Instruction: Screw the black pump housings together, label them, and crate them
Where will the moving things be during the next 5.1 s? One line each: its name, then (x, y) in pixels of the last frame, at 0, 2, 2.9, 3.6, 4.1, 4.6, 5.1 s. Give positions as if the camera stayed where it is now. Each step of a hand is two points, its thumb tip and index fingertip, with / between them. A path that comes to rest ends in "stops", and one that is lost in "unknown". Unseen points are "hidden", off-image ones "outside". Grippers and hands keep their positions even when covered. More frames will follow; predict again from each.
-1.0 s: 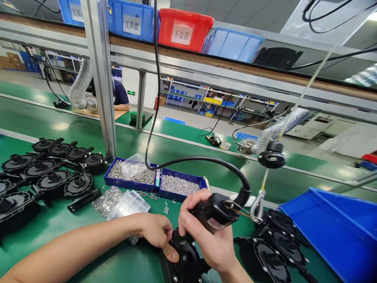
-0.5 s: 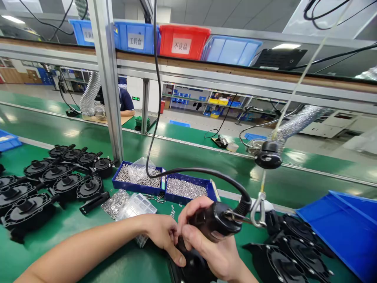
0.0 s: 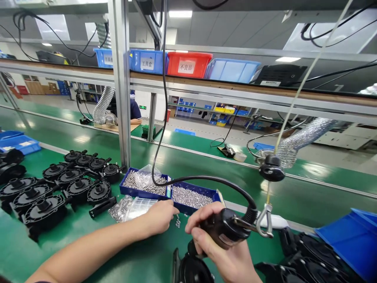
black electric screwdriver: (221, 231) hidden (221, 226) (217, 223) (218, 227) (219, 225) (228, 213)
black pump housing: (193, 272) (186, 254) (196, 268) (195, 268) (195, 269) (194, 265) (194, 265)
left hand: (173, 219)/(175, 220) (188, 274)/(176, 253) (192, 282)/(178, 257) (191, 281)/(177, 255) (187, 277)/(182, 256) (172, 222)/(177, 223) (173, 225)/(177, 228)

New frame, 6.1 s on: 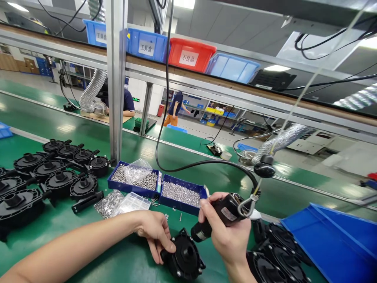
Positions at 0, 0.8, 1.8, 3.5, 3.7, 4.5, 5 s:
black electric screwdriver: (223, 214) (219, 225) (217, 223) (230, 232) (252, 235) (222, 226) (269, 241)
black pump housing: (185, 257) (189, 265) (191, 264) (211, 262) (208, 247) (213, 265) (223, 277)
left hand: (174, 258)/(169, 252) (180, 272)/(175, 248) (180, 269)/(177, 253) (191, 251)/(191, 225) (184, 264)/(187, 216) (188, 259)/(192, 214) unknown
right hand: (206, 199)/(212, 202) (205, 212)/(211, 211) (198, 215)/(202, 207) (203, 226)/(210, 210) (228, 232)/(228, 217) (210, 237)/(204, 217) unknown

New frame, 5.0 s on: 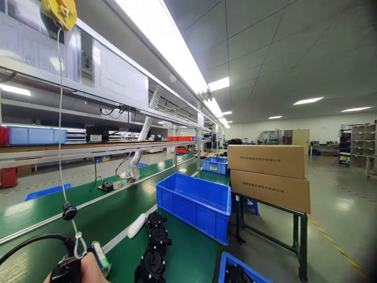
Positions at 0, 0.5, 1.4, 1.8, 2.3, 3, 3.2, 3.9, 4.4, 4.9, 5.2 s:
black electric screwdriver: (88, 272) (115, 241) (143, 224) hidden hidden (122, 241) (123, 240) (96, 264) outside outside outside
black pump housing: outside outside (134, 279) hidden hidden outside stops

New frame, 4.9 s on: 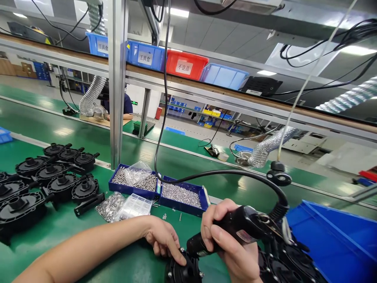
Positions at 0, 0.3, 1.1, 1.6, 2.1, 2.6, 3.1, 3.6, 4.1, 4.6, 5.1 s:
black electric screwdriver: (230, 231) (222, 228) (217, 224) (213, 224) (219, 228) (220, 227) (214, 222) (211, 223) stops
black pump housing: (184, 269) (184, 269) (184, 268) (183, 268) (184, 267) (177, 260) (177, 260) (177, 260) (177, 260) (177, 260) (173, 259)
left hand: (181, 273)/(175, 255) (183, 273)/(176, 251) (186, 274)/(177, 256) (185, 271)/(179, 254) (185, 272)/(178, 256) (161, 217)/(163, 218) (166, 221)/(165, 223) (168, 229)/(164, 226) (165, 229)/(164, 227) (168, 227)/(168, 228) (157, 243)/(163, 243)
right hand: (216, 224)/(218, 219) (210, 221)/(213, 217) (202, 220)/(204, 216) (197, 229)/(201, 224) (201, 241)/(205, 234) (200, 233)/(203, 225) (194, 215)/(198, 215) (193, 213)/(196, 214) stops

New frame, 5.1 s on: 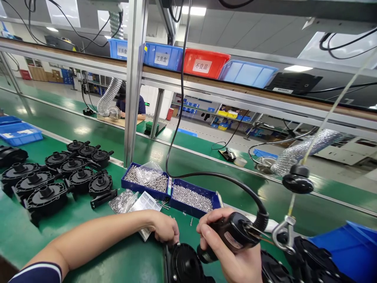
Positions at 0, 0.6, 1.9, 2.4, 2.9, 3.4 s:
black electric screwdriver: (230, 235) (234, 233) (224, 228) (223, 231) (228, 230) (229, 226)
black pump housing: (185, 266) (190, 267) (197, 272) stops
left hand: (167, 246)/(173, 246) (172, 265)/(170, 248) (185, 279)/(178, 253) (184, 276)/(179, 256) (177, 224)/(174, 222) (175, 229)/(179, 229)
right hand: (207, 222)/(210, 223) (212, 226)/(214, 226) (205, 218)/(208, 216) (202, 234)/(204, 226) (205, 231)/(209, 228) (208, 211)/(211, 213)

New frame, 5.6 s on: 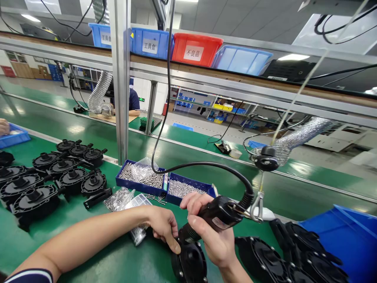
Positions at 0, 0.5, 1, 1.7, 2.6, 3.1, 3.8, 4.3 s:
black electric screwdriver: (212, 218) (212, 217) (214, 212) (219, 208) (232, 223) (222, 218) (213, 220) (212, 219)
black pump housing: (190, 262) (188, 260) (188, 260) (189, 249) (200, 266) (199, 265) (206, 275) outside
left hand: (182, 262)/(171, 240) (167, 215)/(171, 210) (168, 214)/(169, 217) (170, 236)/(170, 233) (184, 261)/(178, 259) (185, 260)/(179, 259) (198, 277)/(204, 253) (202, 279)/(206, 250)
right hand: (193, 213)/(196, 215) (193, 216)/(195, 217) (196, 202)/(199, 201) (200, 195)/(205, 197) (214, 212)/(214, 211) (203, 210)/(205, 211) (194, 216)/(196, 213) (193, 214)/(197, 215)

